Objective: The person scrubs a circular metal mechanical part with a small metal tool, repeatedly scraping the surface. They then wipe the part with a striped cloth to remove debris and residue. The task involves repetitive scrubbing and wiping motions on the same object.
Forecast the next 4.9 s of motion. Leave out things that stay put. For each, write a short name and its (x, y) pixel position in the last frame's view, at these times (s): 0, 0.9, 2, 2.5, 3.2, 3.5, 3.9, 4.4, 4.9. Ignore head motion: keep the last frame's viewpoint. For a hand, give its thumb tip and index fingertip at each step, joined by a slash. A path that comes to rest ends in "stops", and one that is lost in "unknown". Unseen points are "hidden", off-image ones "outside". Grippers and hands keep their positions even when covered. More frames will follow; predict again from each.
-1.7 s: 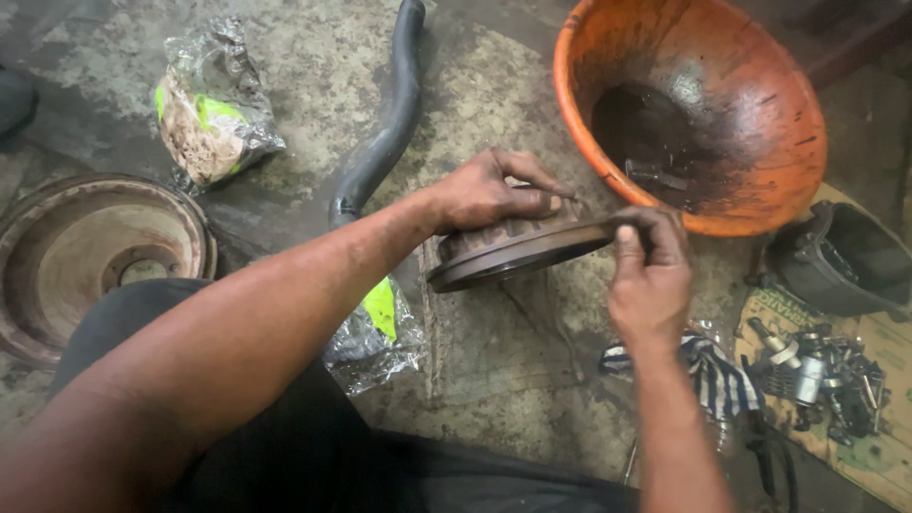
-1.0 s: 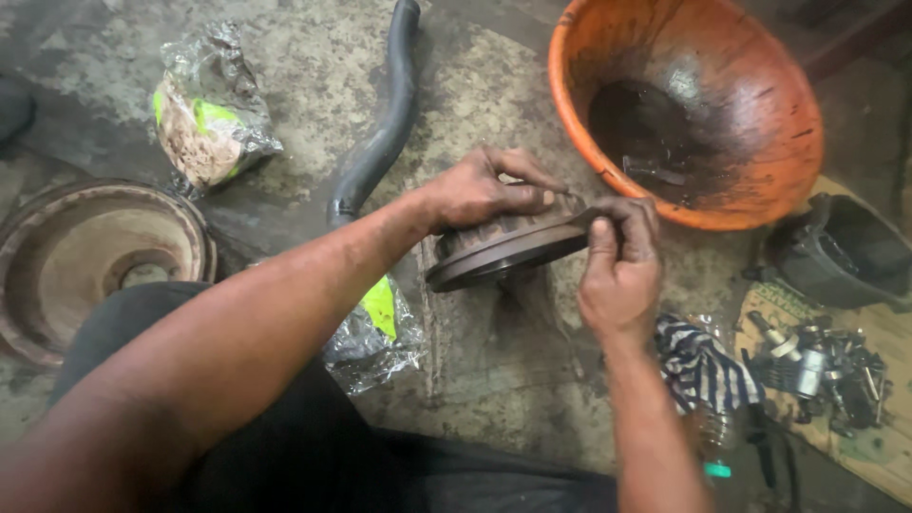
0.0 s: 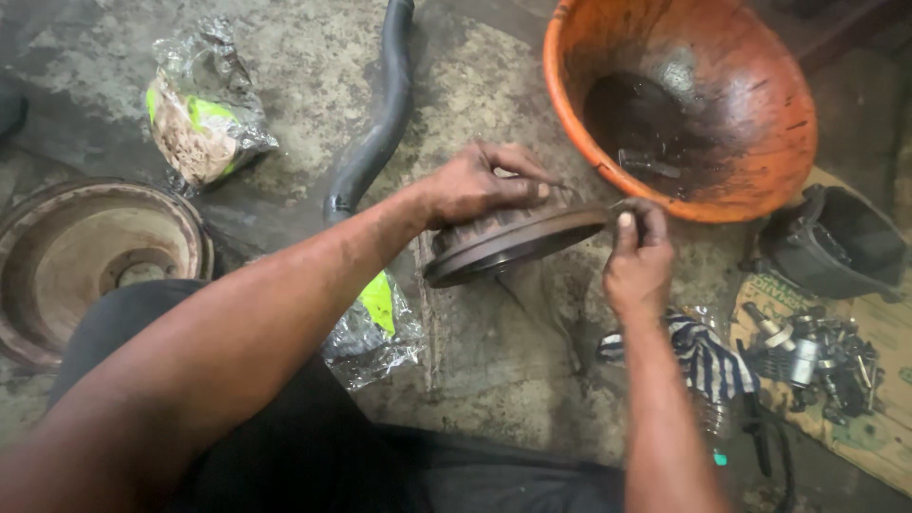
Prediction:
small metal scraping tool: (618, 208) (620, 211) (618, 214) (602, 202) (621, 211) (617, 212) (582, 204) (610, 214) (602, 211)
right hand: (620, 210)/(616, 199) (619, 212)/(619, 201) (612, 215)/(613, 203) (611, 217)/(611, 205) (615, 217)/(619, 205) (617, 213)/(619, 201) (603, 214)/(604, 206) (599, 213)/(615, 196) (384, 403)/(411, 375)

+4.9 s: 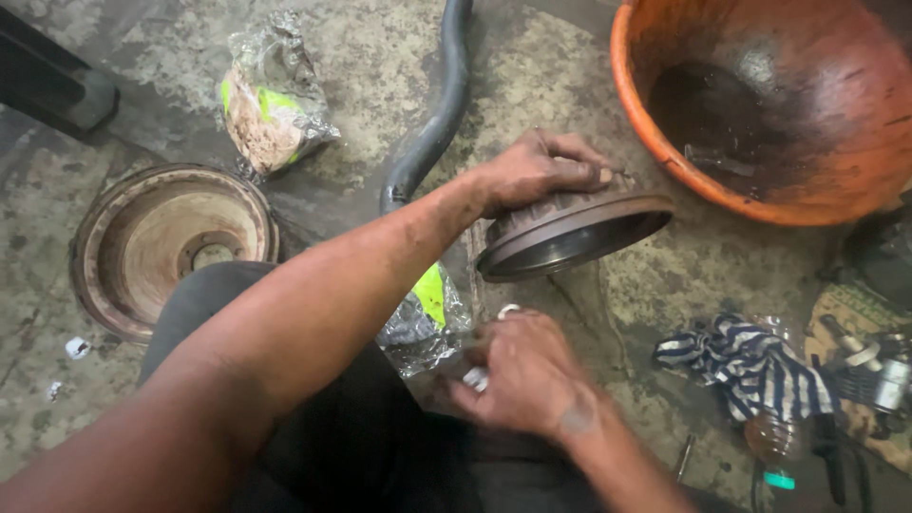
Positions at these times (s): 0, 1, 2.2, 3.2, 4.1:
right hand: (441, 388)/(467, 363) (680, 212)/(680, 190) (686, 204)/(689, 183) stops

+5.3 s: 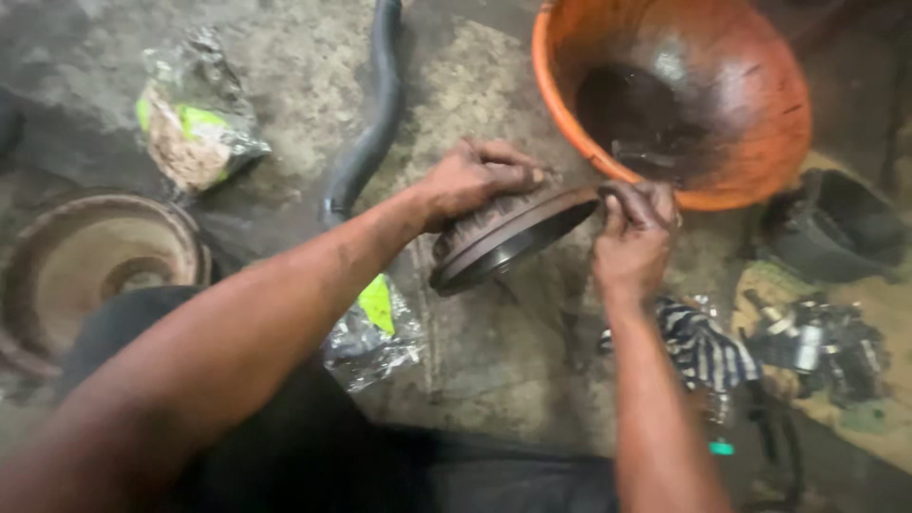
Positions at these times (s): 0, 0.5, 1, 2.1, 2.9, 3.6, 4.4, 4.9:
small metal scraping tool: (604, 191) (612, 187) (611, 199) (590, 188) (616, 204) (584, 197) (604, 203) (571, 186)
left hand: (534, 182)/(540, 173) (541, 178)/(548, 168) (531, 184)/(546, 172) (533, 182)/(540, 174) (521, 190)/(536, 183) (522, 203)/(536, 192) (524, 188)/(536, 183) (535, 187)/(538, 184)
right hand: (613, 194)/(608, 180) (615, 198)/(609, 182) (613, 200)/(610, 186) (604, 205)/(601, 193) (619, 210)/(620, 205) (600, 205)/(601, 200) (602, 203)/(605, 196) (589, 205)/(593, 192)

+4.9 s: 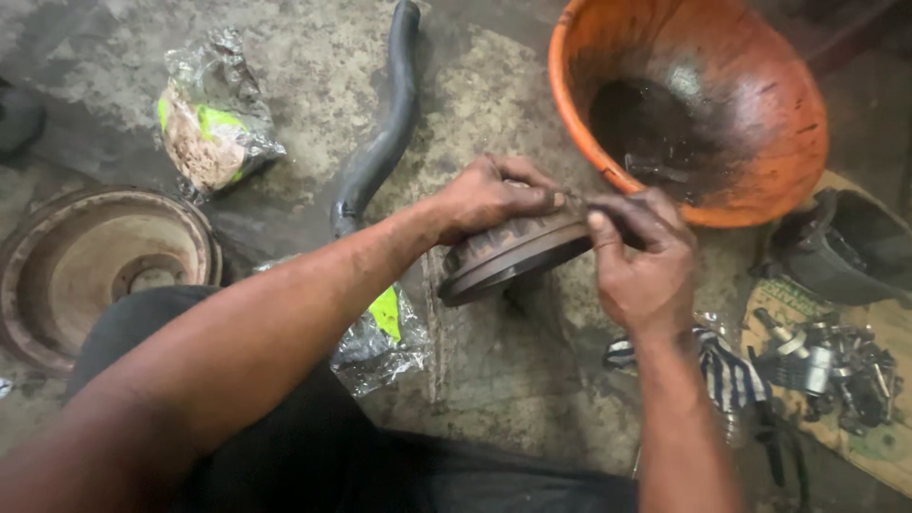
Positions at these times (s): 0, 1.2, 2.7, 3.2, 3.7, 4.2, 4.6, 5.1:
small metal scraping tool: (587, 205) (592, 210) (620, 211) (606, 203) (571, 205) (622, 204) (581, 201) (652, 217)
left hand: (551, 204)/(553, 201) (551, 206)/(556, 201) (542, 197)/(547, 192) (534, 184)/(540, 184) (532, 185)/(540, 185) (546, 195)/(548, 191) (537, 189)/(541, 188) (539, 181)/(541, 185)
right hand: (605, 224)/(609, 212) (607, 223)/(613, 213) (616, 207)/(625, 206) (609, 202)/(616, 204) (582, 213)/(592, 210) (610, 199)/(618, 197) (589, 209)/(597, 207) (650, 215)/(657, 214)

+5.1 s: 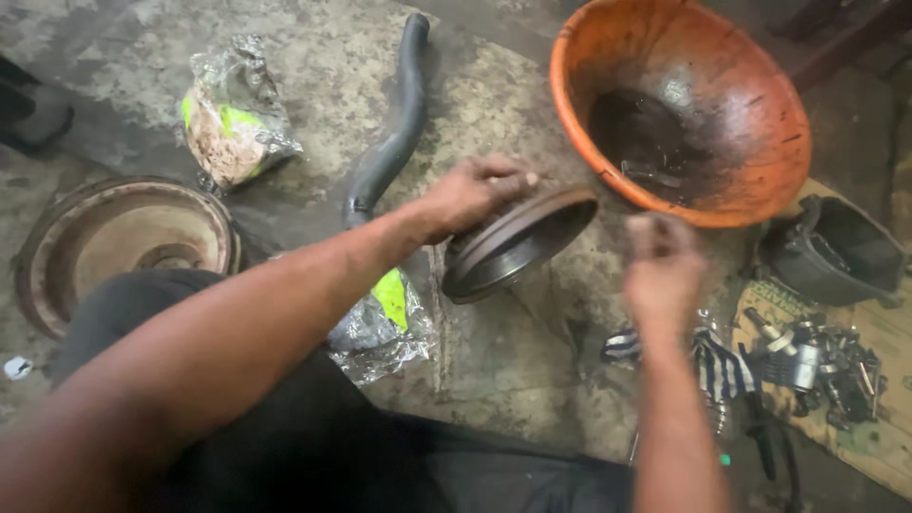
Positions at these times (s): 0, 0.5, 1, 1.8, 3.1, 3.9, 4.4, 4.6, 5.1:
round metal brake drum: (519, 242) (521, 266) (516, 246) (508, 248) (504, 247) (505, 250) (506, 246) (519, 247) (510, 250)
small metal scraping tool: (641, 218) (625, 247) (623, 218) (590, 210) (567, 214) (578, 210) (577, 188) (633, 205) (581, 195)
left hand: (531, 181)/(534, 186) (555, 219)/(557, 219) (543, 194)/(543, 195) (547, 192)/(543, 194) (552, 185)/(547, 193) (546, 187)/(545, 187) (542, 184)/(537, 189) (548, 192)/(542, 194) (546, 189)/(540, 196)
right hand: (639, 217)/(647, 216) (629, 256)/(632, 241) (620, 222)/(621, 212) (588, 214)/(587, 206) (580, 214)/(578, 207) (576, 218)/(571, 212) (581, 200)/(583, 188) (635, 214)/(646, 187) (590, 204)/(588, 189)

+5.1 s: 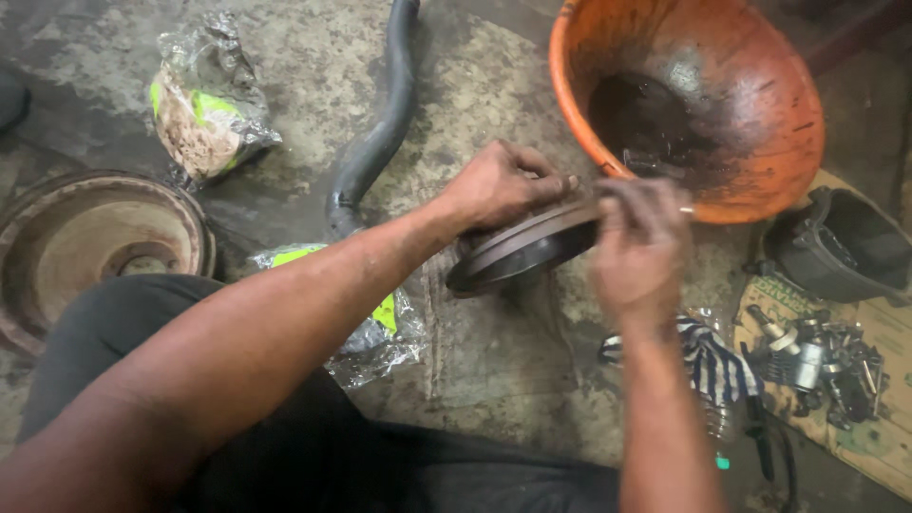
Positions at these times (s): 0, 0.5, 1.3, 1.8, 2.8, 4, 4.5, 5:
small metal scraping tool: (604, 194) (635, 198) (591, 194) (632, 201) (579, 197) hidden hidden hidden
striped cloth: (712, 362) (712, 362) (712, 362) (712, 362) (712, 362) (656, 250) (611, 205) (624, 245)
left hand: (565, 185)/(556, 191) (568, 185)/(558, 188) (573, 184)/(564, 187) (570, 189)/(556, 193) (565, 182)/(554, 186) (575, 207)/(572, 205) (561, 192)/(556, 196) (569, 208)/(569, 206)
right hand: (613, 202)/(612, 187) (633, 198)/(635, 188) (615, 206)/(617, 195) (634, 203)/(634, 194) (601, 206)/(608, 191) (694, 242)/(706, 233) (574, 244)/(581, 238) (666, 233)/(660, 233)

